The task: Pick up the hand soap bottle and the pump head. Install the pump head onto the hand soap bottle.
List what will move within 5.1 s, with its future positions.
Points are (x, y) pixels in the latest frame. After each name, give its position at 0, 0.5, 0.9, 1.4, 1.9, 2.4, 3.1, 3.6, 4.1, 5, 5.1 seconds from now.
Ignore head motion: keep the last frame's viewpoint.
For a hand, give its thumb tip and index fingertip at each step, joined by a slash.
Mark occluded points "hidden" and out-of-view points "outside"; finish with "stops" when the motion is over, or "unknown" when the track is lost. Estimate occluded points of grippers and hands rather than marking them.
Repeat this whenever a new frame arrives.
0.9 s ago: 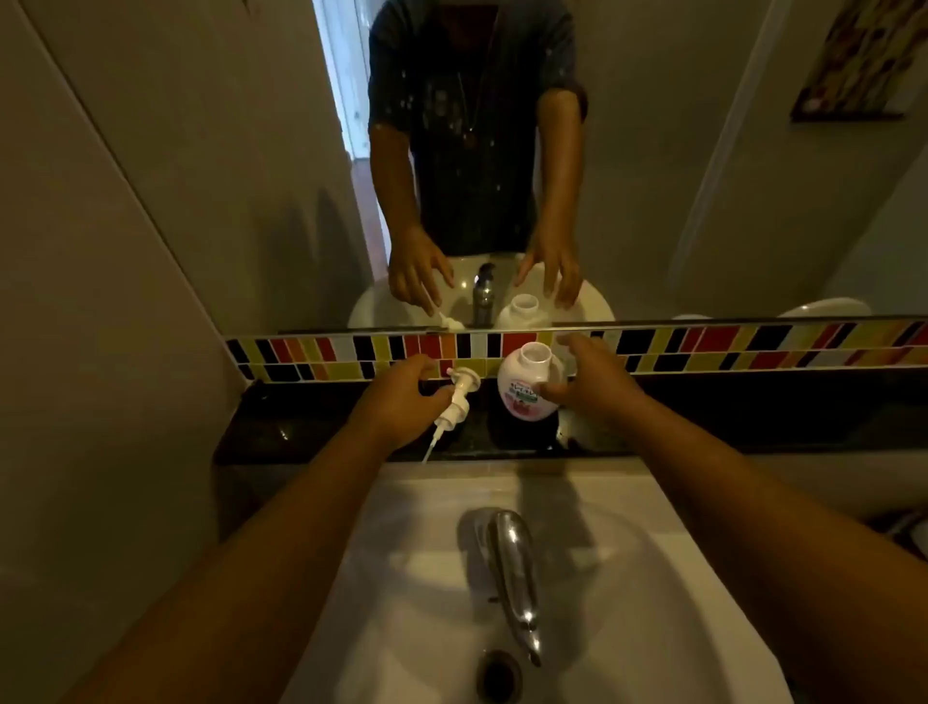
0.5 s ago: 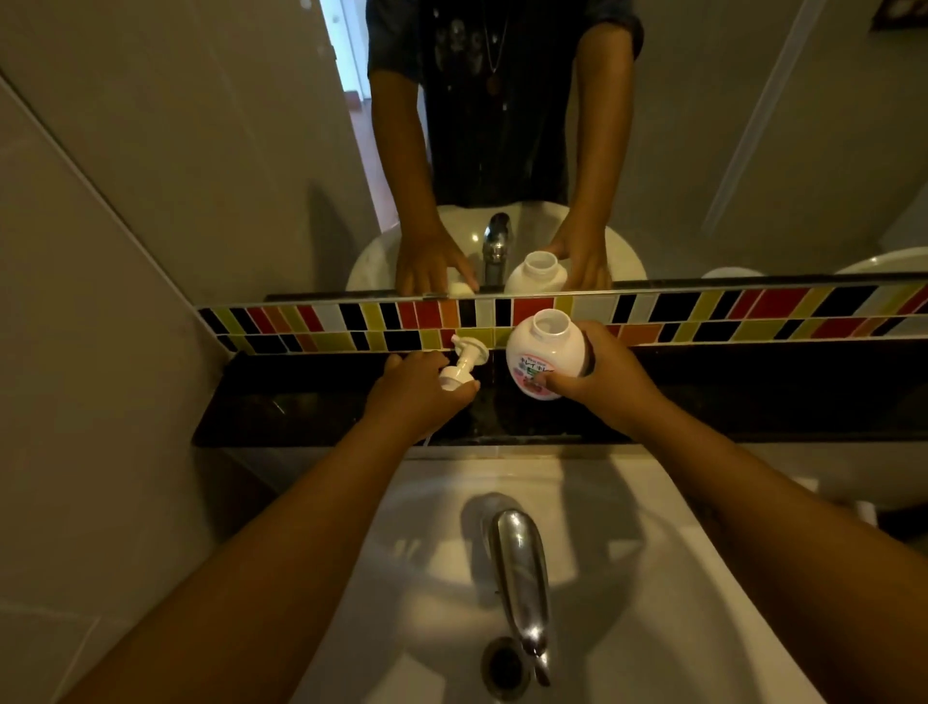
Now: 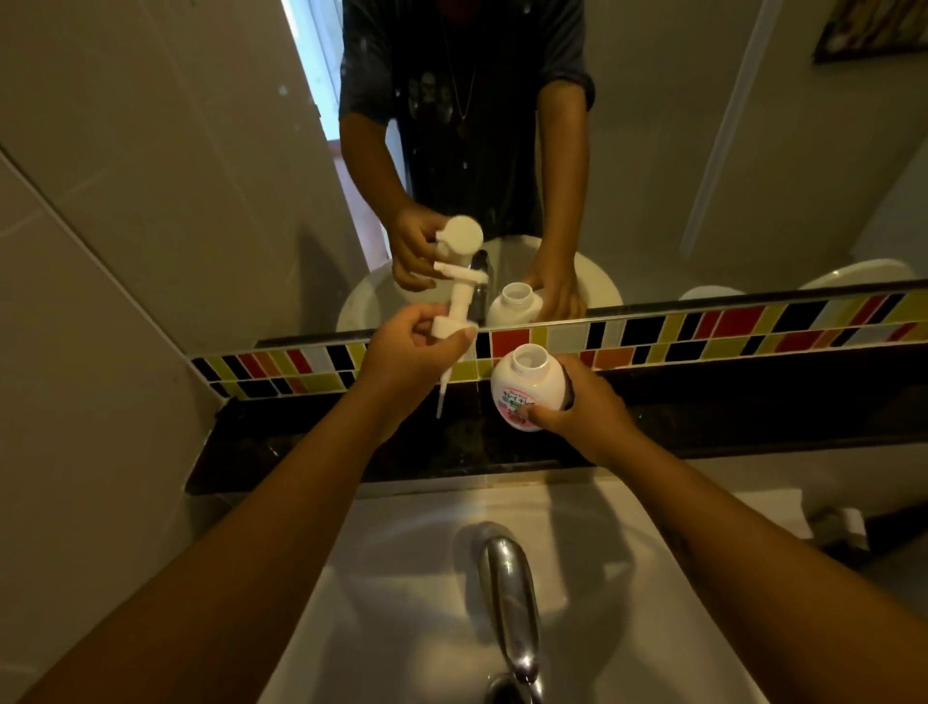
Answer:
white hand soap bottle: (528, 389) (529, 391) (533, 393) (533, 393) (522, 392) (518, 406) (495, 410) stops
white pump head: (454, 319) (517, 286) (529, 325) (527, 342) (525, 344) (521, 358) (498, 360) stops
left hand: (470, 328)/(456, 312) (532, 306)/(504, 280) (539, 348)/(514, 315) (537, 364)/(511, 330) (511, 406)/(494, 347) (518, 424)/(503, 375) (501, 431)/(477, 385) (501, 430)/(477, 388) (503, 430)/(478, 388) (493, 431)/(474, 386) (490, 432)/(479, 375)
right hand: (517, 411)/(539, 364) (515, 412)/(539, 365) (518, 411)/(545, 364) (518, 409)/(546, 364) (534, 383)/(550, 336) (499, 387)/(511, 337) (482, 394)/(489, 341) (474, 401)/(491, 336) (489, 391)/(509, 340) (490, 393)/(500, 340) (486, 390)/(493, 332)

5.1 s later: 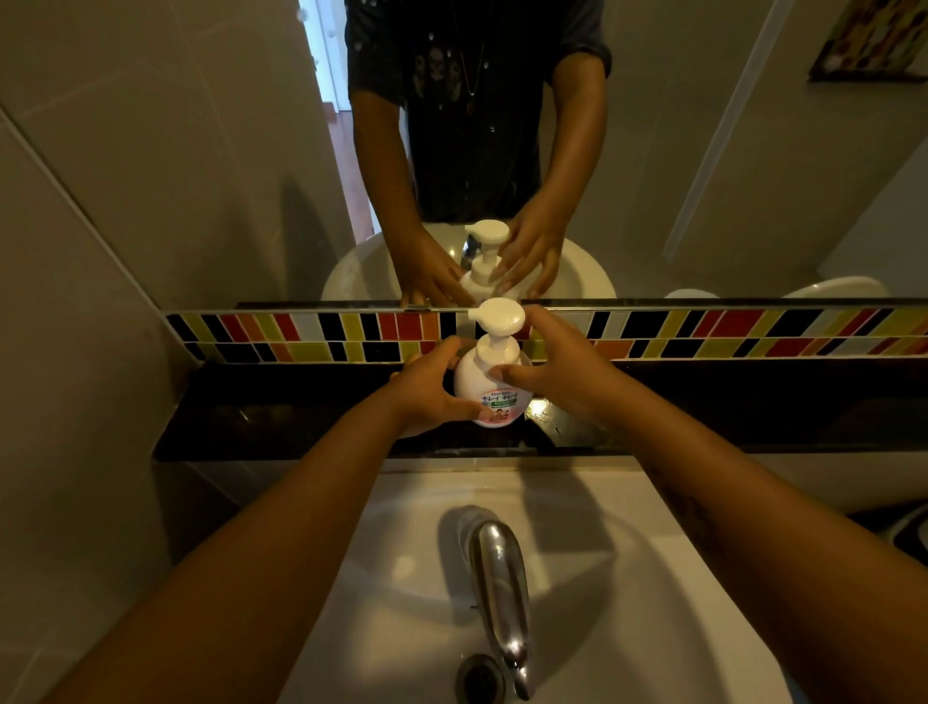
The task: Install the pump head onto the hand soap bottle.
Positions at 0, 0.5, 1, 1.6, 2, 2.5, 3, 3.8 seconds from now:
right hand: (490, 371)/(500, 311) (487, 376)/(494, 317) (477, 368)/(503, 311) (487, 376)/(488, 327) (475, 371)/(498, 323) (478, 369)/(496, 338) (511, 342)/(478, 304) (497, 376)/(479, 294)

